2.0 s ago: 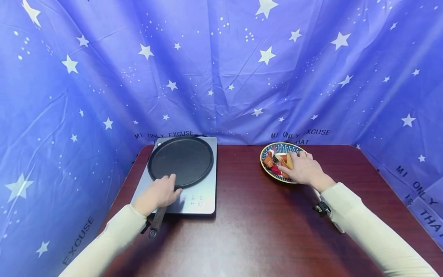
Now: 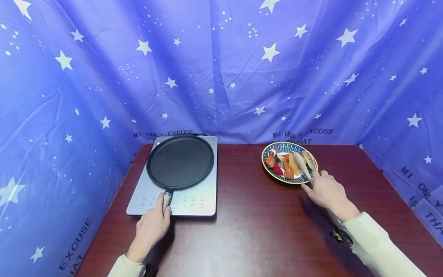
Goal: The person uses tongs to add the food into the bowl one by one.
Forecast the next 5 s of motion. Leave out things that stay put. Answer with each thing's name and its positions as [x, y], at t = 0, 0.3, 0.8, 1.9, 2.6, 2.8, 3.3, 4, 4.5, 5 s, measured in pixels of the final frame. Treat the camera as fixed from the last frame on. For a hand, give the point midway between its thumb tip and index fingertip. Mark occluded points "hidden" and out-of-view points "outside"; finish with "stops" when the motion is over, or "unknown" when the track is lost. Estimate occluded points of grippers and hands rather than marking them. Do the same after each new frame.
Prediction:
cream tongs: [308, 174] [308, 174] [308, 174] [316, 177] [298, 171] [294, 173] [290, 176] [283, 175] stops
right hand: [315, 183] [328, 195] [332, 202] [340, 199] [320, 190] [317, 191] [310, 189] stops

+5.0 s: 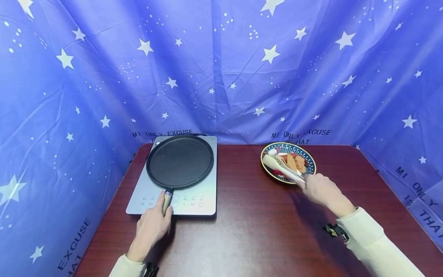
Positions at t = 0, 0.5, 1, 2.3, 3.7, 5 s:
cream tongs: [288, 172] [287, 172] [287, 171] [256, 160] [214, 167] [203, 163]
small brown chicken drumstick: hidden hidden [265, 154] [234, 142] [192, 154] [184, 150]
right hand: [308, 186] [307, 186] [307, 185] [277, 175] [232, 179] [221, 174]

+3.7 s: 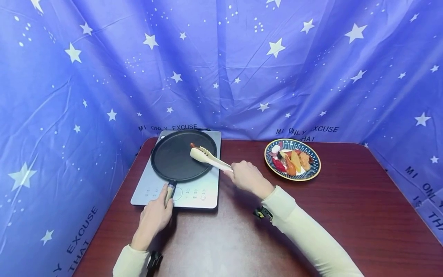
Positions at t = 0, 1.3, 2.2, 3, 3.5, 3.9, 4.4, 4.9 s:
cream tongs: [217, 162] [206, 158] [200, 154] [198, 152] [197, 150] stops
small brown chicken drumstick: [195, 148] [187, 145] [182, 143] [180, 141] [181, 141] stops
right hand: [235, 174] [224, 170] [216, 166] [214, 164] [213, 160] stops

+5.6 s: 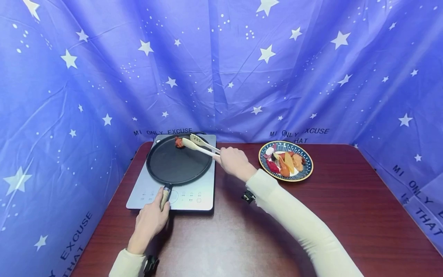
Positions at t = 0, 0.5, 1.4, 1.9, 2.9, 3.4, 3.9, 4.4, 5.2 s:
cream tongs: [207, 149] [232, 150] [272, 160] [287, 168] [292, 173] [291, 173] [291, 172] [294, 170] [296, 173]
right hand: [225, 158] [250, 159] [291, 170] [306, 182] [314, 189] [312, 187] [313, 186] [314, 183] [317, 186]

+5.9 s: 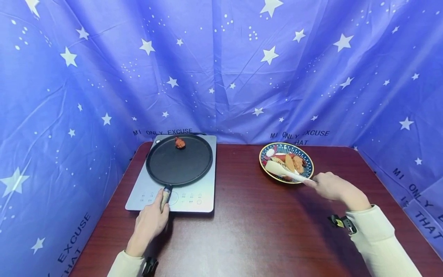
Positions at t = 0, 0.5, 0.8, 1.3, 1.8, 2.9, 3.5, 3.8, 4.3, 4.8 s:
cream tongs: [294, 176] [294, 175] [293, 175] [294, 175] [295, 174] [306, 170] [305, 165] [304, 165] stops
red chili pepper: [270, 163] hidden hidden hidden hidden [274, 158] [274, 152] [271, 150] [272, 150] [269, 149]
right hand: [315, 188] [315, 188] [316, 187] [316, 188] [317, 187] [323, 183] [324, 178] stops

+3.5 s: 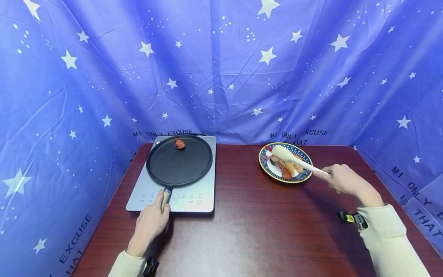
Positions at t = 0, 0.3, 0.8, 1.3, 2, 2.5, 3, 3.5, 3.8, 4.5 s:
cream tongs: [304, 165] [303, 164] [303, 164] [300, 163] [289, 159] [271, 152] [245, 150] [221, 158] [214, 162] [203, 165]
red chili pepper: [272, 152] [269, 149] [270, 149] [267, 148] [255, 145] [237, 142] [211, 141] [191, 153] [186, 157] [179, 159]
right hand: [323, 177] [322, 177] [322, 176] [320, 176] [309, 173] [293, 165] [268, 161] [243, 168] [235, 171] [223, 174]

